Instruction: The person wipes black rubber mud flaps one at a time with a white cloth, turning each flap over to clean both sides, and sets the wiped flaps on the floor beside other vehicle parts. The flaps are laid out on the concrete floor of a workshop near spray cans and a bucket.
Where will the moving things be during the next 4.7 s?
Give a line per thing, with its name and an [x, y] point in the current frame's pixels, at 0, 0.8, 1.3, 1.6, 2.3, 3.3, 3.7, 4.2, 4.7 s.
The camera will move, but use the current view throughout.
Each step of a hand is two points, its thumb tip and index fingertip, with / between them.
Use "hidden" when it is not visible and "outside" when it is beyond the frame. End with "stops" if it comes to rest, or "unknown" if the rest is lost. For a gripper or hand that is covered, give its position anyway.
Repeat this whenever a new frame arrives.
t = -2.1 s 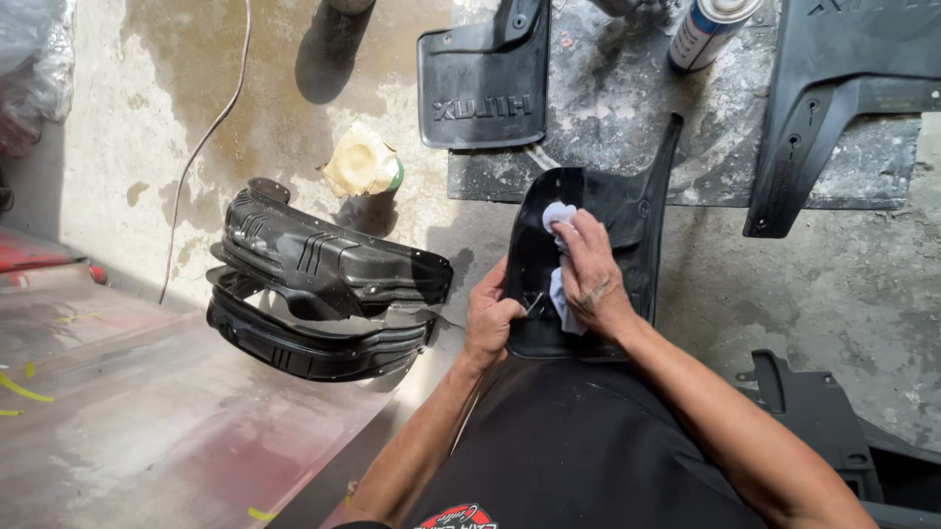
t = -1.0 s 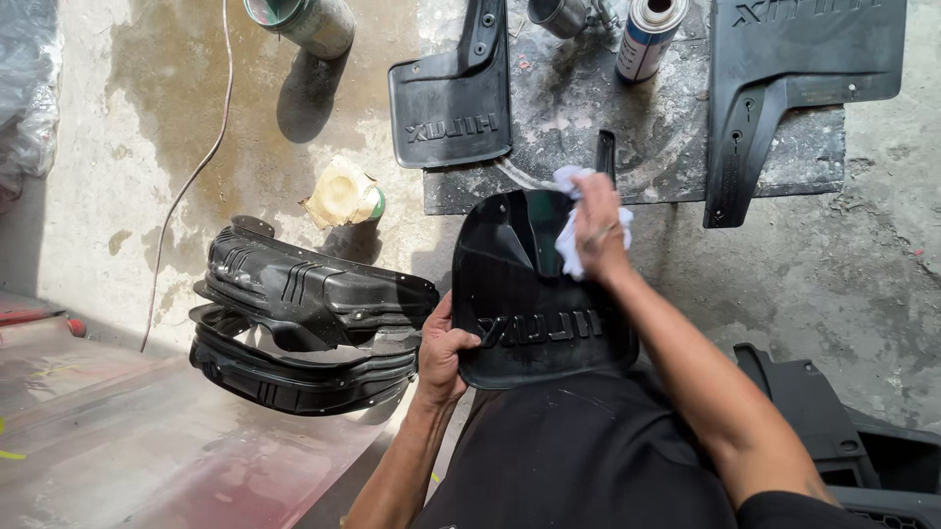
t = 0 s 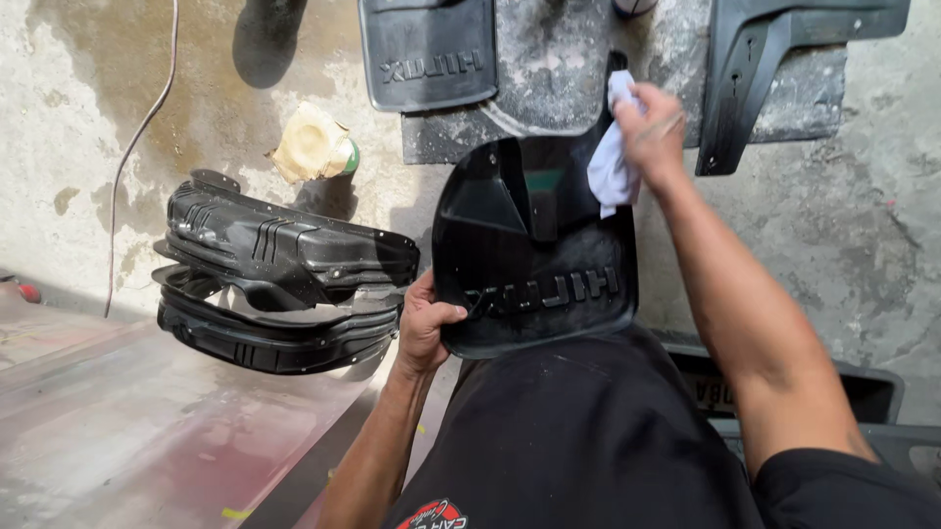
small black Hilux mud flap: [535, 244] [540, 212] [538, 216] [518, 210] [549, 220] [495, 195] [499, 200] [497, 210] [486, 188]
white cloth: [613, 159] [566, 128] [563, 128] [583, 117] [636, 85] [590, 140] [603, 155] [619, 129] [596, 176]
left hand: [461, 313]/[466, 266] [529, 137]/[526, 50] [518, 128]/[522, 107] [488, 132]/[487, 108] [419, 175]/[468, 130] [434, 152]/[452, 145] [430, 150]/[457, 151] [428, 168]/[447, 163] [423, 172]/[439, 163]
right hand: [618, 115]/[617, 99] [557, 101]/[559, 77] [518, 80]/[517, 69] [559, 94]/[557, 82] [556, 72]/[556, 59] [543, 148]/[543, 102] [546, 171]/[537, 130] [567, 113]/[558, 87] [577, 153]/[589, 165]

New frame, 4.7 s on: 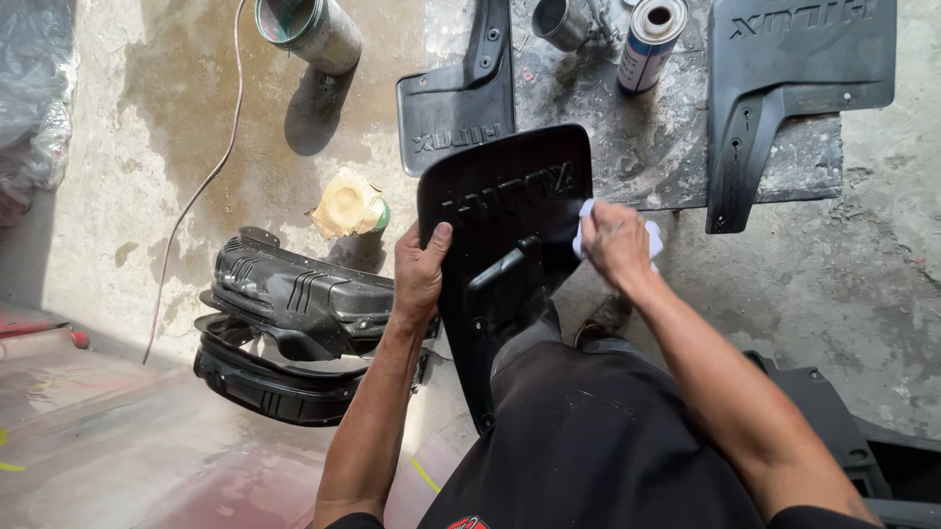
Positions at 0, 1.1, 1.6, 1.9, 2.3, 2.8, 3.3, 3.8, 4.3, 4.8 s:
small black Hilux mud flap: [504, 242] [499, 173] [509, 187] [568, 170] [596, 167] [601, 148] stops
large black Hilux mud flap: [791, 66] [791, 66] [791, 66] [791, 66] [791, 66] [791, 66] [813, 48] outside outside outside
white cloth: [610, 232] [554, 224] [608, 214] [711, 358] [748, 445] [735, 308] [735, 264] outside outside outside
left hand: [448, 229]/[463, 220] [399, 186]/[413, 173] [422, 205]/[439, 194] [499, 175]/[513, 172] [551, 148]/[551, 161] [576, 220]/[571, 186] [640, 215]/[640, 162] [853, 79]/[905, 38] [924, 108]/outside outside
right hand: [590, 211]/[603, 222] [494, 266]/[480, 245] [631, 216]/[620, 202] [734, 337]/[728, 323] [776, 433]/[759, 410] [735, 269]/[757, 263] [730, 235]/[731, 245] outside outside outside

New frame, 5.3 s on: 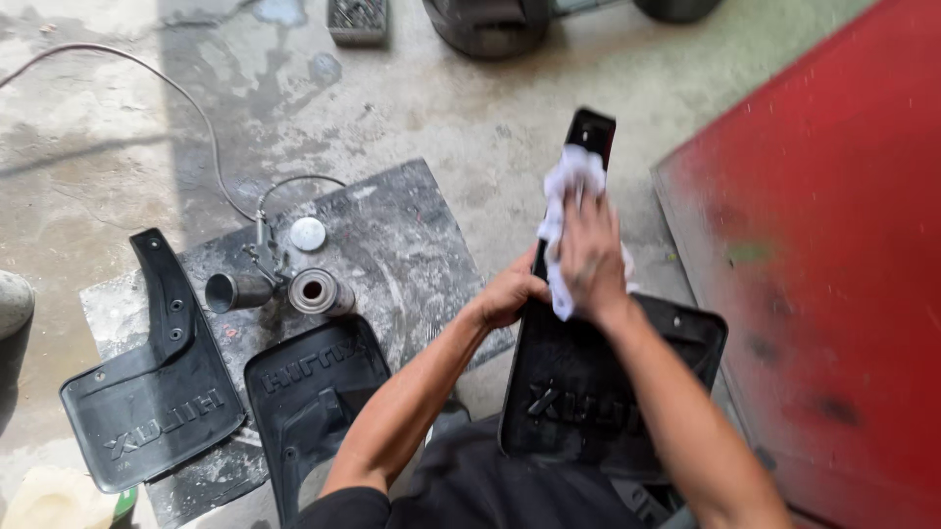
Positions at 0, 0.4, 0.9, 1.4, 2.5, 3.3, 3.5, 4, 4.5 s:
large black Hilux mud flap: [603, 360] [601, 356] [595, 358] [554, 333] [564, 276] [517, 329] [507, 322] [510, 327] [518, 276]
white cloth: [570, 213] [691, 141] [563, 298] [565, 284] [531, 288] [592, 285] [579, 259] [575, 310] [524, 334]
left hand: [553, 300]/[569, 242] [560, 256]/[577, 246] [530, 261]/[543, 259] [512, 259]/[526, 259] [484, 261]/[509, 268] [464, 337]/[473, 321] [466, 334]/[475, 317] [460, 334]/[469, 319] [463, 289]/[471, 279]
right hand: [561, 232]/[571, 184] [705, 126]/[702, 96] [548, 350]/[540, 313] [552, 303]/[575, 267] [507, 333]/[506, 292] [599, 288]/[592, 265] [585, 281]/[584, 253] [580, 300]/[578, 286] [520, 367]/[514, 346]

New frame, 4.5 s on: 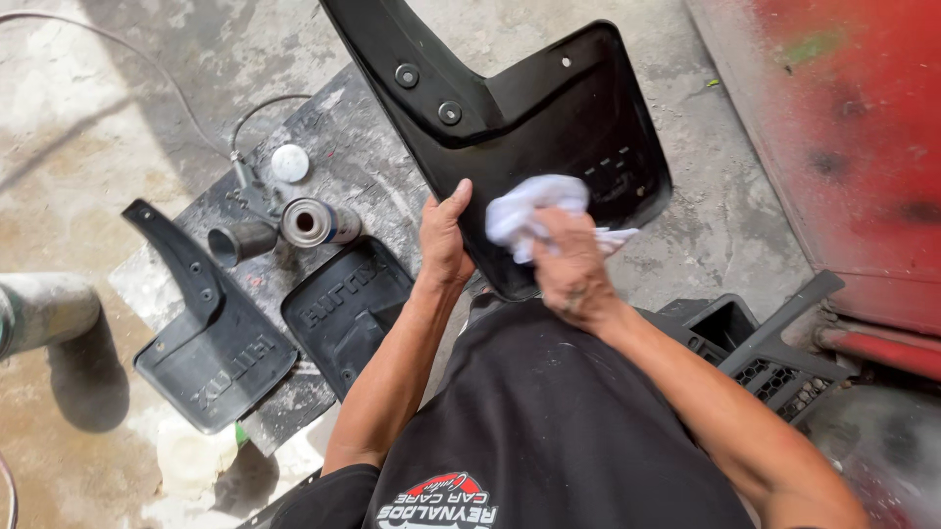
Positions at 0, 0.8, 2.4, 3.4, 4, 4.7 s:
large black Hilux mud flap: [522, 150] [537, 131] [520, 169] [447, 186] stops
white cloth: [541, 213] [595, 209] [708, 19] [568, 233] [514, 297] [486, 195]
left hand: [464, 180]/[472, 167] [434, 165]/[460, 160] [462, 172]/[469, 166] [541, 257]/[543, 229] [492, 302]/[470, 294] [481, 330]/[459, 316]
right hand: [544, 250]/[533, 229] [578, 255]/[568, 259] [713, 13]/[701, 1] [591, 216]/[564, 196] [510, 288]/[490, 286] [488, 189]/[472, 181]

